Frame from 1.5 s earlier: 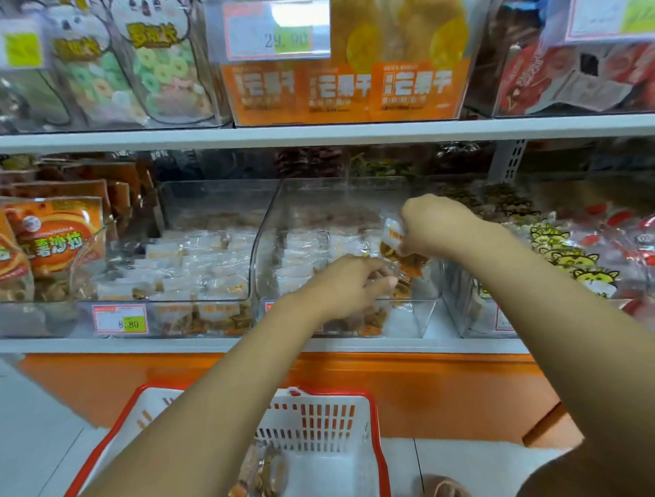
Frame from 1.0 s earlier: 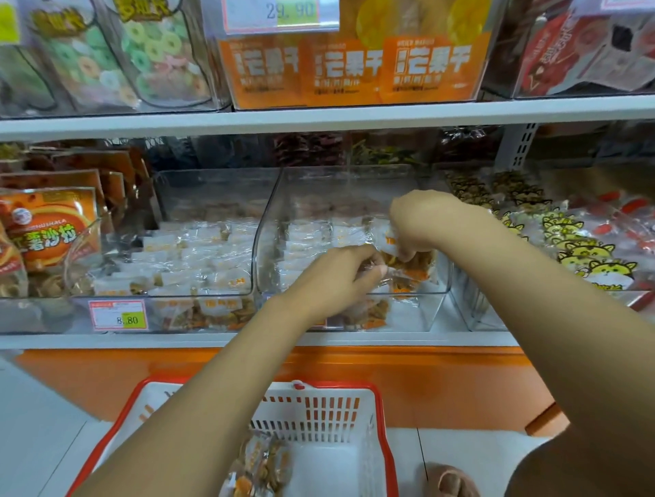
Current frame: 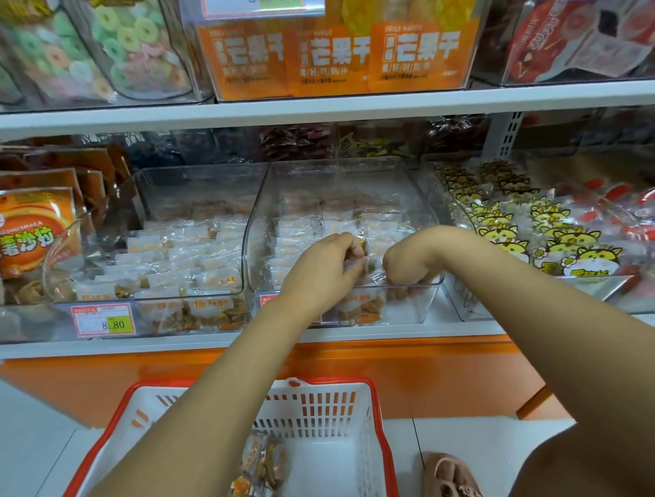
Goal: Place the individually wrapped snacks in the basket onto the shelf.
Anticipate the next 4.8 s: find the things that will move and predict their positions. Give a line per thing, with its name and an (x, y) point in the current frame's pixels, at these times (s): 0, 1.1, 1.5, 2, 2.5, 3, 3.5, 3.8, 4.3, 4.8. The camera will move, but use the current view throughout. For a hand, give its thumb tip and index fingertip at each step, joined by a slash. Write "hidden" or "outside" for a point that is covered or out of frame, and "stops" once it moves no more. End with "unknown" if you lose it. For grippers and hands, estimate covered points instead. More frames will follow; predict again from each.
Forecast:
clear snack packet with white and orange label: (387, 264) (400, 264) (400, 264) (400, 264) (400, 264) (400, 264) (400, 264) hidden hidden hidden
clear snack packet with white and orange label: hidden hidden hidden hidden (281, 416) (288, 359) (366, 199) (414, 218) (392, 252) (400, 289)
left hand: (363, 258)/(361, 256) (239, 429)/(228, 454) (236, 486)/(234, 489) outside/(242, 483) (277, 439)/(272, 422) (290, 386)/(294, 354) (352, 263)/(339, 241) (391, 275)/(386, 258) (362, 274)/(367, 270) (372, 278)/(362, 282)
right hand: (398, 290)/(396, 296) (367, 387)/(370, 403) (368, 400)/(364, 410) (366, 395)/(363, 405) (356, 407)/(368, 394) (310, 379)/(317, 382) (368, 215)/(364, 197) (407, 223)/(424, 202) (397, 261)/(393, 232) (396, 263)/(382, 257)

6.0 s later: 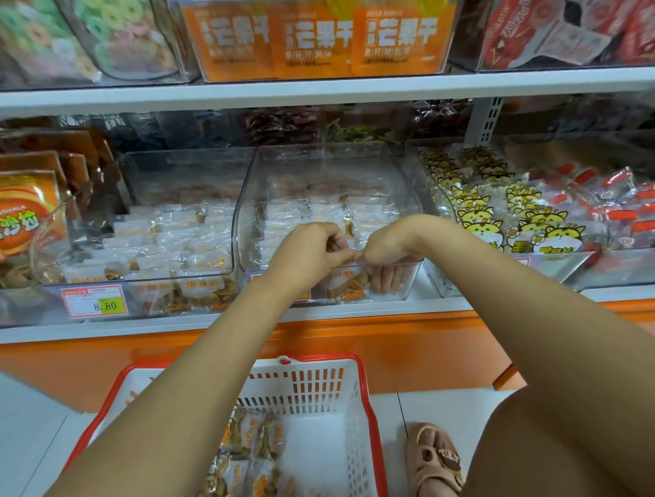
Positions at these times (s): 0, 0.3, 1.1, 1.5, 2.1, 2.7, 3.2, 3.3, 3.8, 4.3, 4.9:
clear snack packet with white and orange label: hidden hidden hidden hidden (244, 427) (285, 293) (402, 183) (406, 194) (376, 255) (383, 265) (385, 269)
left hand: (358, 253)/(343, 252) (356, 251)/(343, 247) (227, 425)/(222, 436) (238, 410)/(223, 415) (257, 404)/(261, 397) (258, 296)/(264, 298) (367, 231)/(362, 212) (359, 251)/(358, 239) (325, 241)/(309, 250) (364, 243)/(343, 252) (386, 237)/(357, 254)
right hand: (368, 267)/(379, 288) (367, 268)/(377, 285) (347, 380)/(346, 380) (356, 371)/(352, 380) (349, 370)/(347, 378) (344, 379)/(327, 348) (407, 202)/(408, 185) (409, 210)/(412, 193) (385, 250)/(364, 228) (379, 262)/(394, 257) (381, 271)/(390, 257)

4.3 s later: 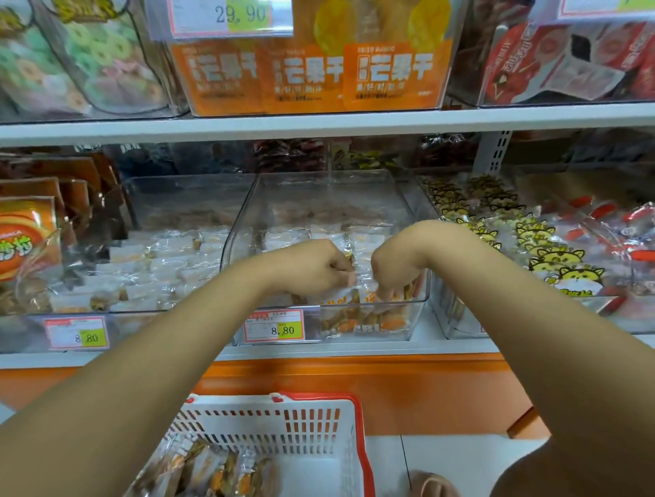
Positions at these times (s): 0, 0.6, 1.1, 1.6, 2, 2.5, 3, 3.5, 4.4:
left hand: (360, 278)/(339, 286) (382, 275)/(354, 289) (388, 283)/(374, 280) (406, 314)/(383, 297) (404, 274)/(388, 273) (233, 429)/(212, 453) outside outside (110, 343)/(108, 346)
right hand: (377, 299)/(393, 295) (378, 309)/(389, 294) (413, 268)/(412, 263) (401, 251)/(408, 248) (404, 246)/(424, 248) (292, 438)/(318, 432) outside outside (143, 298)/(156, 307)

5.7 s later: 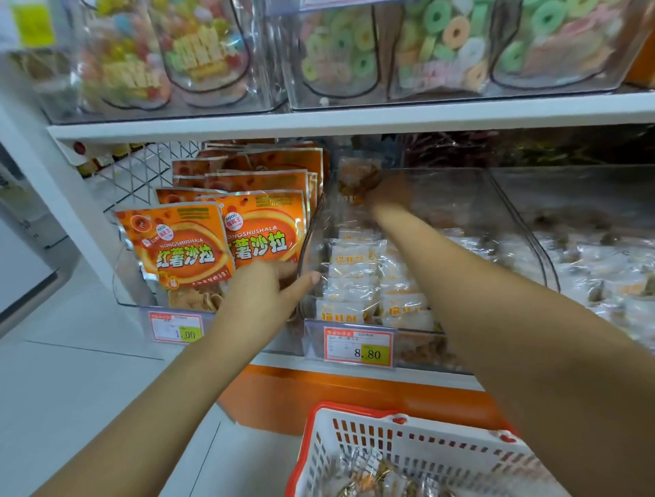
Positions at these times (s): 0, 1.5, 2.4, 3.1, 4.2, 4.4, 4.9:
clear snack packet with white and orange label: hidden outside (398, 340) (363, 197) (361, 189) stops
left hand: (314, 270)/(298, 292) (334, 463)/(319, 481) (365, 309)/(371, 307) (300, 282)/(296, 253) (338, 440)/(315, 468) outside/(314, 496) (298, 496)/outside
right hand: (370, 189)/(370, 190) outside (412, 357)/(444, 372) (353, 178)/(363, 189) (391, 464)/(397, 475) outside outside

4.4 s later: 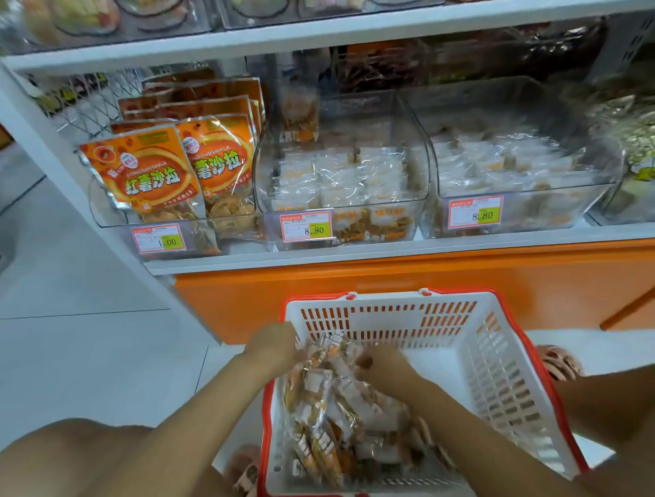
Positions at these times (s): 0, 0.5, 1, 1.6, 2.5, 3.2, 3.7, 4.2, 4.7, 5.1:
clear snack packet with white and orange label: (295, 379) (280, 365) (319, 248) (328, 123) (303, 123) (297, 118) stops
clear snack packet with white and orange label: hidden hidden hidden hidden hidden hidden hidden (330, 360) (340, 320) (361, 212)
left hand: (308, 352)/(292, 349) (279, 344)/(272, 351) (290, 243)/(292, 247) (268, 170)/(271, 160) (261, 180)/(265, 161) (262, 195)/(258, 170) (309, 312)/(302, 330) (326, 354)/(317, 358) (335, 311)/(324, 316) (329, 204)/(335, 210)
right hand: (359, 373)/(363, 381) (360, 374)/(358, 386) (347, 244)/(330, 253) (323, 126)/(326, 138) (307, 116)/(311, 122) (292, 117)/(299, 126) (350, 336)/(356, 347) (358, 391)/(369, 407) (365, 318)/(360, 318) (396, 209)/(362, 220)

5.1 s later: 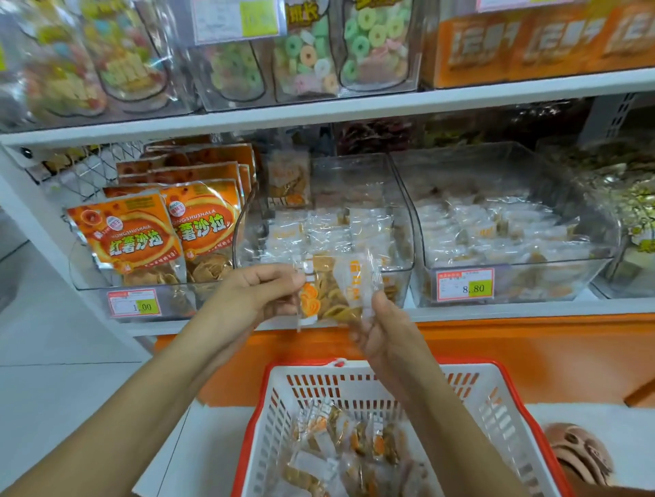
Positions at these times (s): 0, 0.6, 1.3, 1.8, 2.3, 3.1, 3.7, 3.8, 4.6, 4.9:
clear snack packet with white and orange label: (336, 290) (299, 182) (283, 190) (274, 195) (277, 200) (277, 200) (277, 200) (277, 200) hidden hidden
clear snack packet with white and orange label: hidden hidden hidden hidden hidden (320, 481) (306, 332) (300, 320) (288, 204) (282, 192)
left hand: (302, 280)/(311, 284) (237, 228)/(229, 212) (243, 237)/(235, 219) (245, 243)/(238, 229) (255, 303)/(240, 284) (313, 491)/(303, 449) (280, 345)/(303, 315) (278, 339)/(298, 307) (241, 241)/(237, 229) (249, 251)/(244, 235)
right hand: (370, 292)/(338, 296) (296, 185)/(305, 183) (279, 199)/(293, 194) (272, 185)/(294, 196) (296, 356)/(316, 365) outside (307, 357)/(300, 360) (312, 339)/(305, 346) (287, 200)/(301, 206) (284, 190)/(294, 193)

